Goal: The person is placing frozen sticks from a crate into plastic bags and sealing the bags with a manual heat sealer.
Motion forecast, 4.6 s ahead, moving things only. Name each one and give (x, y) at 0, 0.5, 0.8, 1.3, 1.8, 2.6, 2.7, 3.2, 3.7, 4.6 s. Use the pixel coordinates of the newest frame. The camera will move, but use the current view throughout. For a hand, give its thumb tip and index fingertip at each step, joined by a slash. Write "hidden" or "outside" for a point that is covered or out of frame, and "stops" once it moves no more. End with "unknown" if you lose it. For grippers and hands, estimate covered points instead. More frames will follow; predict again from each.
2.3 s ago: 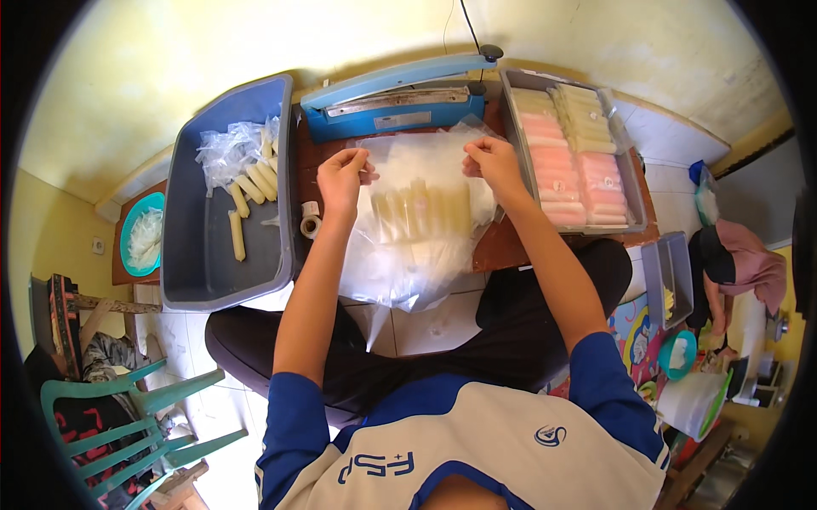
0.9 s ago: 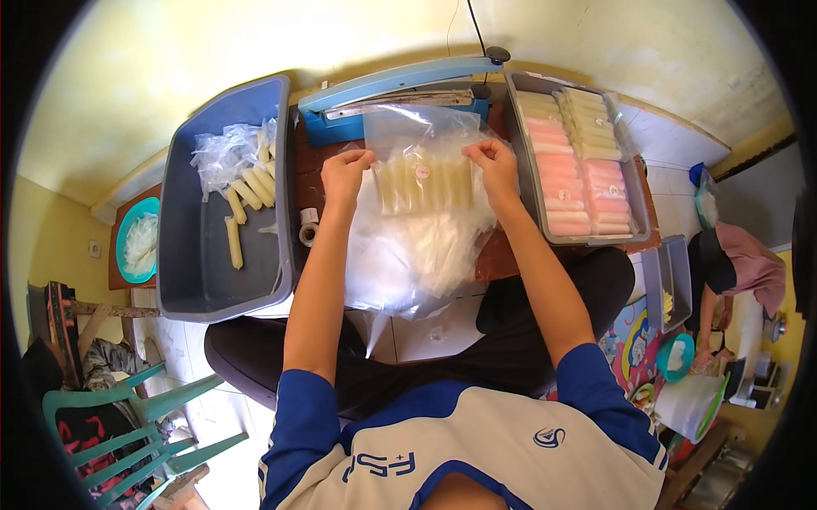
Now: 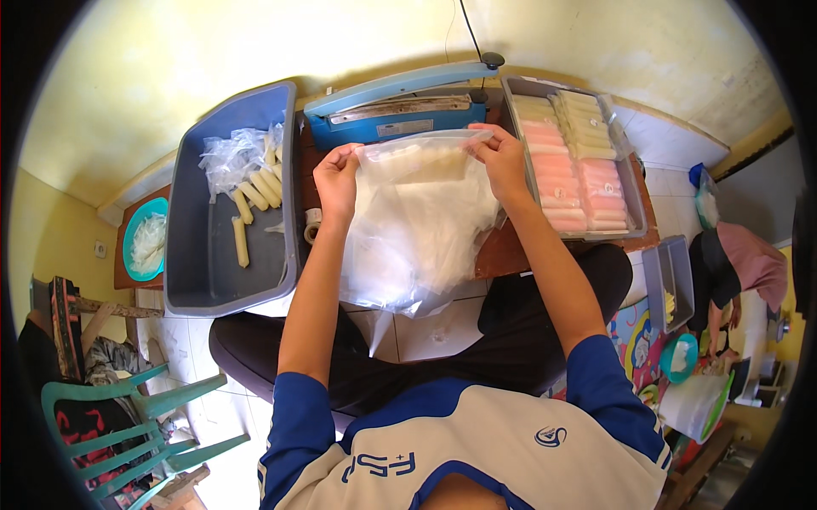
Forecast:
clear bag of yellow frozen sticks: (419, 163) (413, 167) (416, 172) (418, 178) (413, 202) stops
stack of empty clear plastic bags: (415, 235) (415, 235) (415, 235) (415, 235) (415, 235) (415, 235) (415, 235) (415, 235) (408, 236) (402, 217)
left hand: (356, 151)/(360, 147) (360, 165)/(361, 159) (366, 165)/(367, 158) (363, 161)/(366, 158) (364, 167)/(367, 169) (373, 193)/(363, 177) (375, 198)/(363, 181) (377, 200)/(367, 183) (423, 294)/(441, 262) (393, 252)/(416, 234)
right hand: (471, 140)/(470, 133) (468, 151)/(465, 148) (468, 147)/(466, 144) (471, 150)/(470, 151) (457, 179)/(458, 166) (456, 185)/(461, 161) (455, 184)/(461, 161) (457, 191)/(464, 173) (480, 253)/(447, 233) (442, 226)/(437, 215)

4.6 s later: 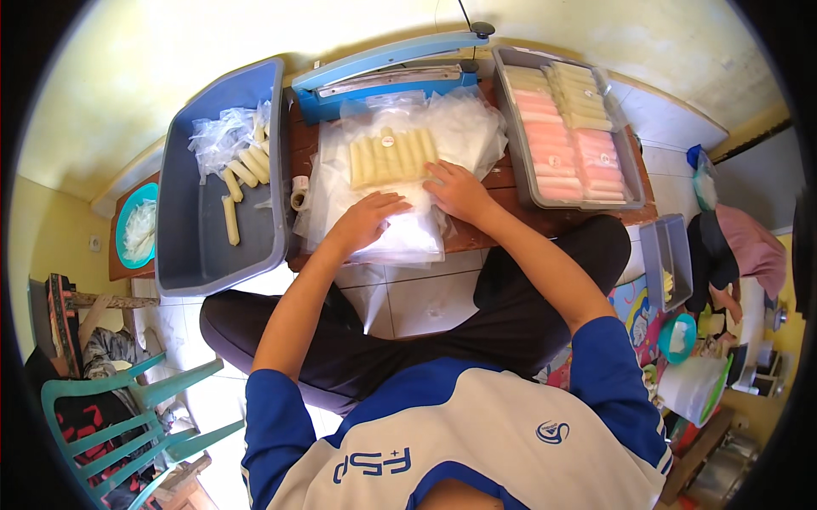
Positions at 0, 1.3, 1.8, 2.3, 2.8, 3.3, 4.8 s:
clear bag of yellow frozen sticks: (392, 153) (399, 153) (400, 151) (402, 151) (404, 158) (404, 140) (407, 125)
left hand: (384, 224)/(407, 205) (375, 187)/(360, 158) (376, 180)/(360, 155) (365, 136)/(356, 128) (359, 121)/(355, 123) (353, 105)/(355, 103) (366, 108)/(359, 100)
right hand: (434, 197)/(429, 186) (452, 197)/(443, 187) (455, 204)/(430, 182) (434, 126)/(439, 119) (428, 110)/(438, 105) (453, 79)/(452, 83) (445, 108)/(446, 107)

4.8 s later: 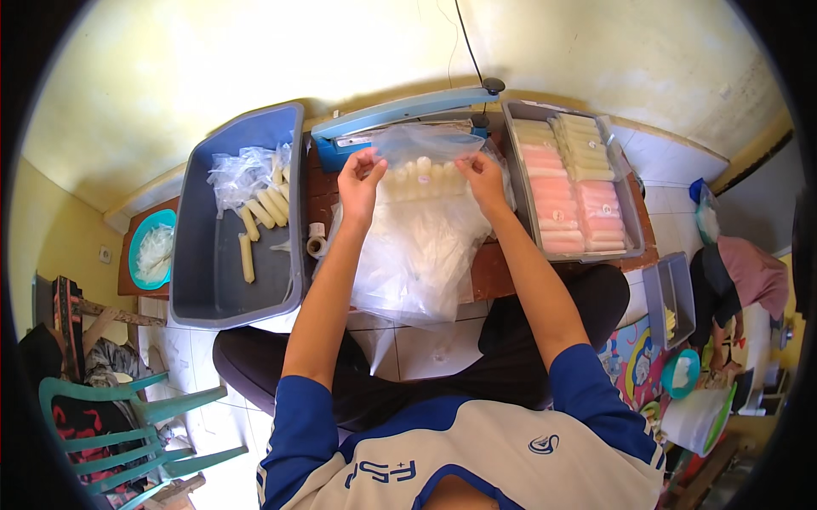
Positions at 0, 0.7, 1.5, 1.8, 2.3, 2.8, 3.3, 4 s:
clear bag of yellow frozen sticks: (421, 178) (430, 173) (423, 168) (428, 179) (438, 188) (425, 166) stops
left hand: (383, 162)/(377, 152) (409, 150)/(410, 150) (380, 153)/(387, 151) (381, 143)/(391, 146) (404, 147)/(411, 152) (388, 133)/(390, 135) (382, 131)/(376, 134) (389, 141)/(385, 141)
right hand: (457, 163)/(458, 161) (458, 165)/(458, 165) (461, 147)/(461, 148) (473, 143)/(471, 150) (484, 160)/(482, 168) (464, 129)/(464, 135) (459, 120)/(463, 123) (457, 122)/(463, 124)

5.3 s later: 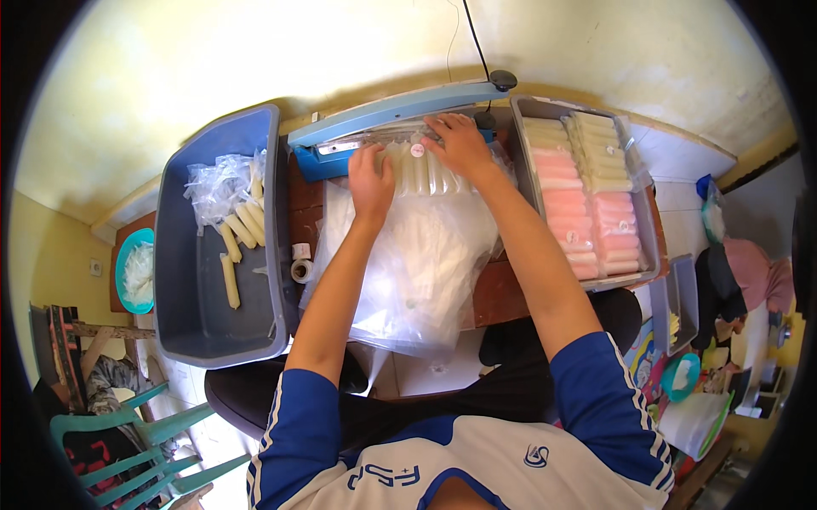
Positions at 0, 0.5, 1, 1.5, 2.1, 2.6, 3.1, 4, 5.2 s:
left hand: (391, 157)/(380, 145) (399, 171)/(396, 164) (389, 181)/(399, 174) (391, 174)/(392, 166) (385, 173)/(394, 159) (384, 171)/(393, 157) unknown
right hand: (425, 140)/(429, 118) (423, 135)/(428, 117) (423, 132)/(427, 115) (426, 133)/(430, 116) (462, 120)/(465, 103) (487, 117)/(497, 86) (495, 124)/(497, 92) stops

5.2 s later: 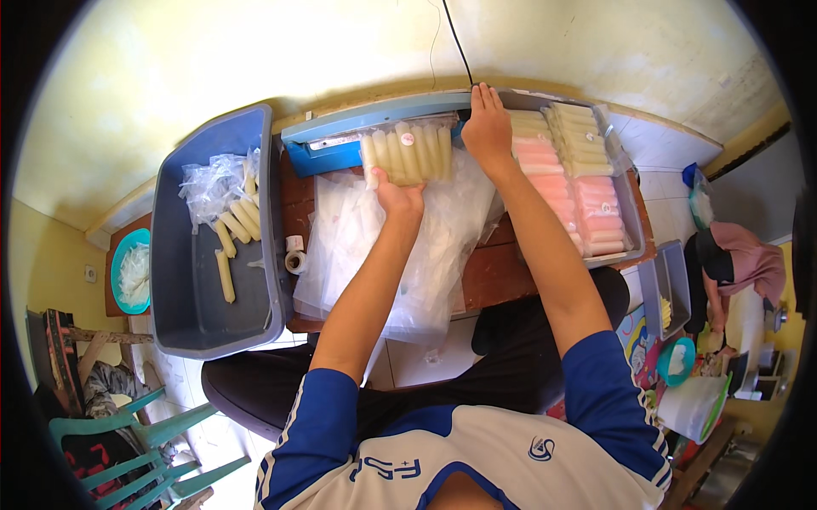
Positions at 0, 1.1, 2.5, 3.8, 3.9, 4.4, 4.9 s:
clear bag of yellow frozen sticks: (406, 154) (408, 153) (408, 186) (408, 199) (407, 201) (407, 200) (408, 188)
left hand: (373, 165)/(385, 150) (372, 167)/(386, 149) (380, 195)/(373, 176) (389, 188)/(389, 180) (391, 187)/(390, 180) (385, 176)/(387, 170) (382, 177)/(385, 174)
right hand: (477, 114)/(478, 87) (476, 115)/(478, 86) (438, 187)/(443, 170) (446, 185)/(447, 177) (440, 190)/(439, 179) (431, 177)/(430, 176) (429, 155)/(435, 144)

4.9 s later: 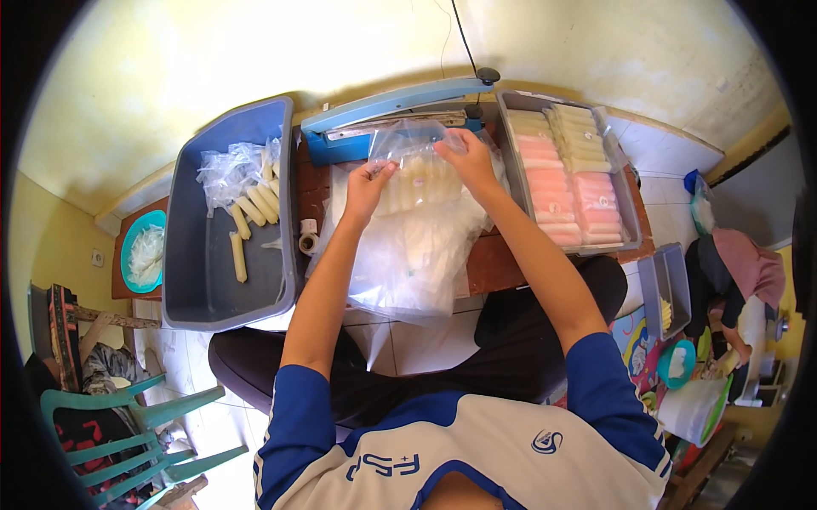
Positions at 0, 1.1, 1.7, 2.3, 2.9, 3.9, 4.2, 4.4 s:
clear bag of yellow frozen sticks: (417, 178) (432, 193) (500, 191) (529, 142) (539, 142) (537, 131) stops
left hand: (394, 167)/(397, 166) (382, 152)/(405, 158) (452, 177)/(465, 173) (507, 118)/(494, 103) (516, 134)/(517, 118) (524, 162)/(518, 132) (504, 169)/(496, 144) (481, 191)/(474, 169)
right hand: (438, 148)/(443, 138) (461, 165)/(465, 162) (531, 169)/(530, 170) (554, 141)/(555, 142) (540, 151)/(559, 134) (539, 143)/(554, 132) (528, 158)/(543, 143) (514, 172)/(523, 155)

